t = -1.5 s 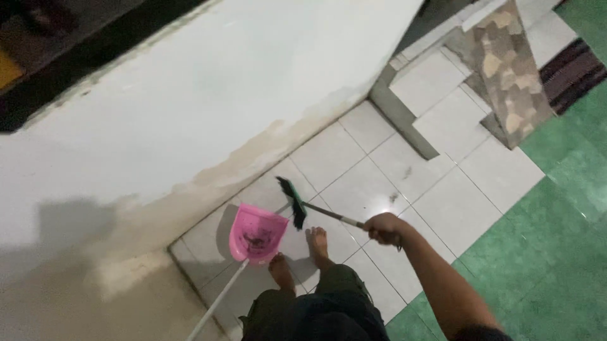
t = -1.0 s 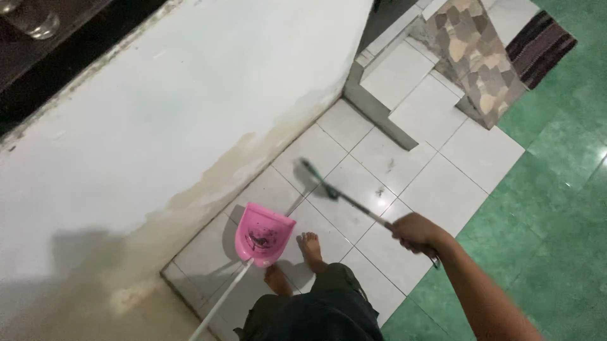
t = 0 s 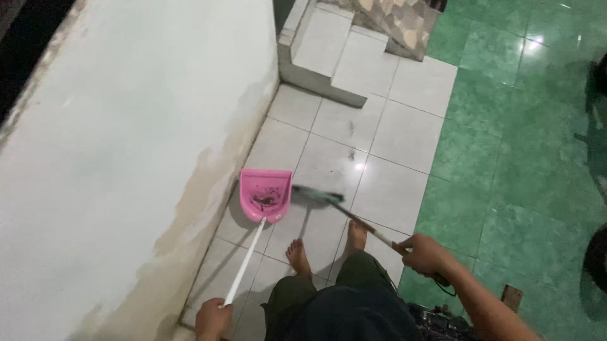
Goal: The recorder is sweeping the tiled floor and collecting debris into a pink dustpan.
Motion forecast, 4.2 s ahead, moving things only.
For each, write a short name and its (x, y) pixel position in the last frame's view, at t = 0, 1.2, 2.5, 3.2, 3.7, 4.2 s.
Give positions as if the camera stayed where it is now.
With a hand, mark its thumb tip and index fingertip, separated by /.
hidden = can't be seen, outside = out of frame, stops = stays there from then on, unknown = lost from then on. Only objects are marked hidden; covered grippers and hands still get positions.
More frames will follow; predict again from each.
pink long-handled dustpan: (266, 195) (296, 176) (283, 172) (282, 183) (278, 191) (276, 194)
green broom with black bristles: (348, 214) (403, 177) (369, 136) (355, 107) (334, 83) (329, 86)
left hand: (231, 306)/(225, 304) (293, 277)/(296, 283) (308, 254)/(312, 261) (328, 267)/(328, 272) (339, 272)/(338, 279) (338, 274)/(337, 281)
right hand: (407, 258)/(397, 246) (480, 218)/(458, 207) (382, 172)/(387, 169) (382, 140)/(385, 138) (352, 106)/(358, 106) (358, 111)/(363, 112)

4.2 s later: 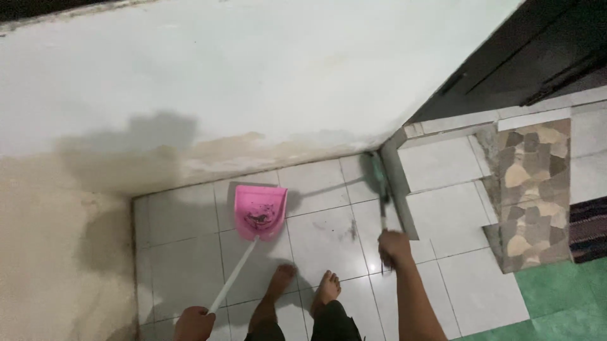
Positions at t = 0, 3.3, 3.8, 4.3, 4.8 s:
pink long-handled dustpan: (260, 211) hidden hidden (264, 239) (278, 235)
green broom with black bristles: (382, 197) (340, 245) (302, 228) (336, 250) (367, 258)
right hand: (378, 240)/(380, 245) (357, 318)/(350, 311) (331, 269)/(324, 273) (372, 316)/(369, 323) (402, 321)/(393, 323)

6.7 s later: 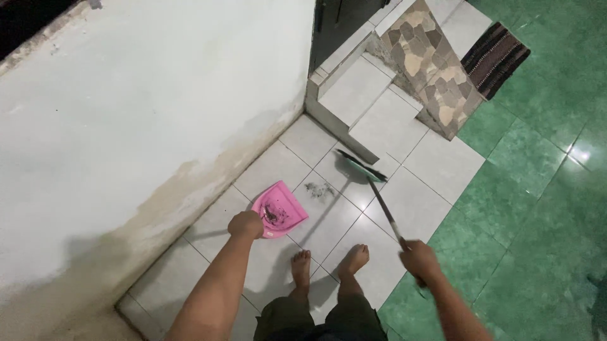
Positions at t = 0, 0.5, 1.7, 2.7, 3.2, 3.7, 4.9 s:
pink long-handled dustpan: (279, 209) (280, 207) (281, 204) (268, 216) (259, 219) (244, 229) (231, 235)
green broom with black bristles: (377, 195) (345, 218) (355, 215) (317, 235) (352, 214) (294, 240) (334, 232)
left hand: (252, 230)/(252, 225) (258, 210)/(258, 211) (262, 206)/(260, 208) (251, 217)/(251, 218) (229, 230)/(231, 230) (216, 242)/(217, 240) (186, 257)/(190, 256)
right hand: (401, 253)/(402, 243) (378, 285)/(375, 279) (355, 264)/(362, 264) (339, 287)/(342, 284) (390, 265)/(387, 261) (328, 279)/(330, 276) (361, 284)/(366, 288)

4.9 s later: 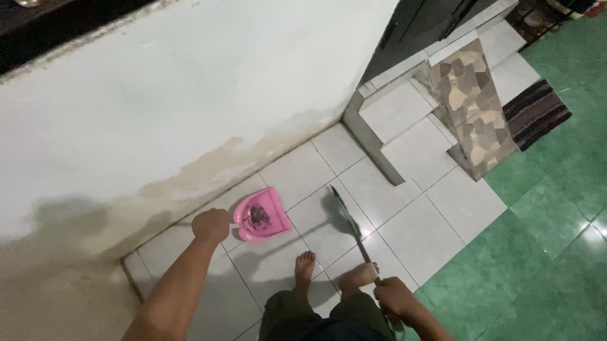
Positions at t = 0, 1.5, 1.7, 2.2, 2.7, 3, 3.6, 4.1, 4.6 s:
pink long-handled dustpan: (262, 215) (243, 229) (247, 227) (245, 229) (242, 237) (242, 237) (353, 203) (418, 218) (434, 211)
green broom with black bristles: (357, 238) (284, 243) (318, 230) (396, 206) (284, 241) (309, 242) (457, 283) (529, 297) (548, 243)
left hand: (218, 224)/(220, 225) (196, 250)/(196, 250) (192, 253)/(194, 252) (182, 273)/(179, 272) (189, 264)/(190, 263) (184, 265)/(184, 267) (254, 246)/(244, 246) (342, 242)/(331, 239) (397, 216)/(392, 211)
right hand: (374, 293)/(377, 298) (326, 271)/(337, 285) (380, 289)/(373, 282) (404, 238)/(404, 242) (316, 292)/(320, 287) (370, 299)/(363, 297) (457, 326)/(450, 336) (528, 335)/outside (548, 277)/(540, 284)

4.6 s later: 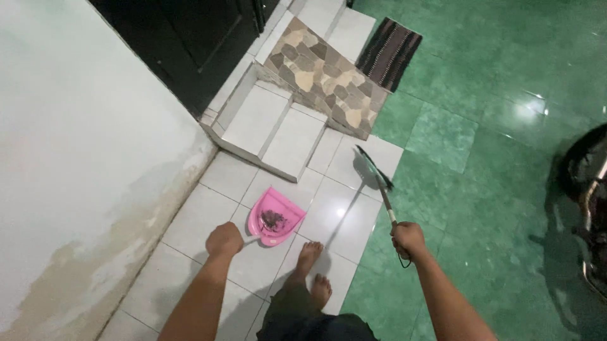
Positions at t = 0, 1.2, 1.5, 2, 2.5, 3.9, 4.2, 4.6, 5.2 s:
pink long-handled dustpan: (275, 217) (262, 205) (256, 207) (257, 206) hidden outside outside outside outside
green broom with black bristles: (383, 192) (306, 195) (297, 207) (304, 204) (432, 186) (535, 81) (546, 38) outside outside
left hand: (234, 244)/(233, 239) (226, 233)/(227, 234) (218, 228)/(218, 230) (214, 231)/(213, 233) unknown
right hand: (394, 225)/(391, 234) (329, 228)/(332, 231) (334, 238)/(336, 241) (335, 229)/(341, 239) (455, 222)/(451, 230) (570, 106)/(554, 111) (581, 61)/(566, 66) outside outside

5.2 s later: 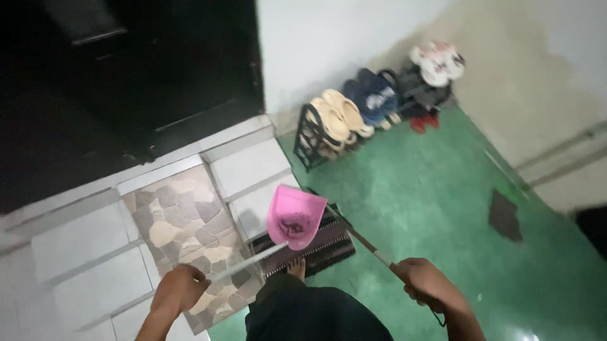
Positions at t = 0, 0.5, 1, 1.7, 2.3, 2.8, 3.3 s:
pink long-handled dustpan: (295, 217) (280, 181) (273, 177) (264, 185) (264, 182) (270, 180) (270, 177)
green broom with black bristles: (353, 232) (336, 156) (306, 100) (268, 118) (271, 112) (278, 117) (280, 122)
left hand: (209, 282)/(203, 279) (225, 284)/(217, 286) (277, 254)/(270, 264) (271, 238)/(260, 243) (271, 227)/(264, 230) (275, 221)/(268, 221) (277, 214)/(272, 214)
right hand: (393, 263)/(398, 278) (397, 152)/(410, 157) (368, 75)/(373, 84) (305, 108)/(309, 114) (311, 103)/(318, 109) (320, 99)/(331, 102) (318, 117)/(320, 124)

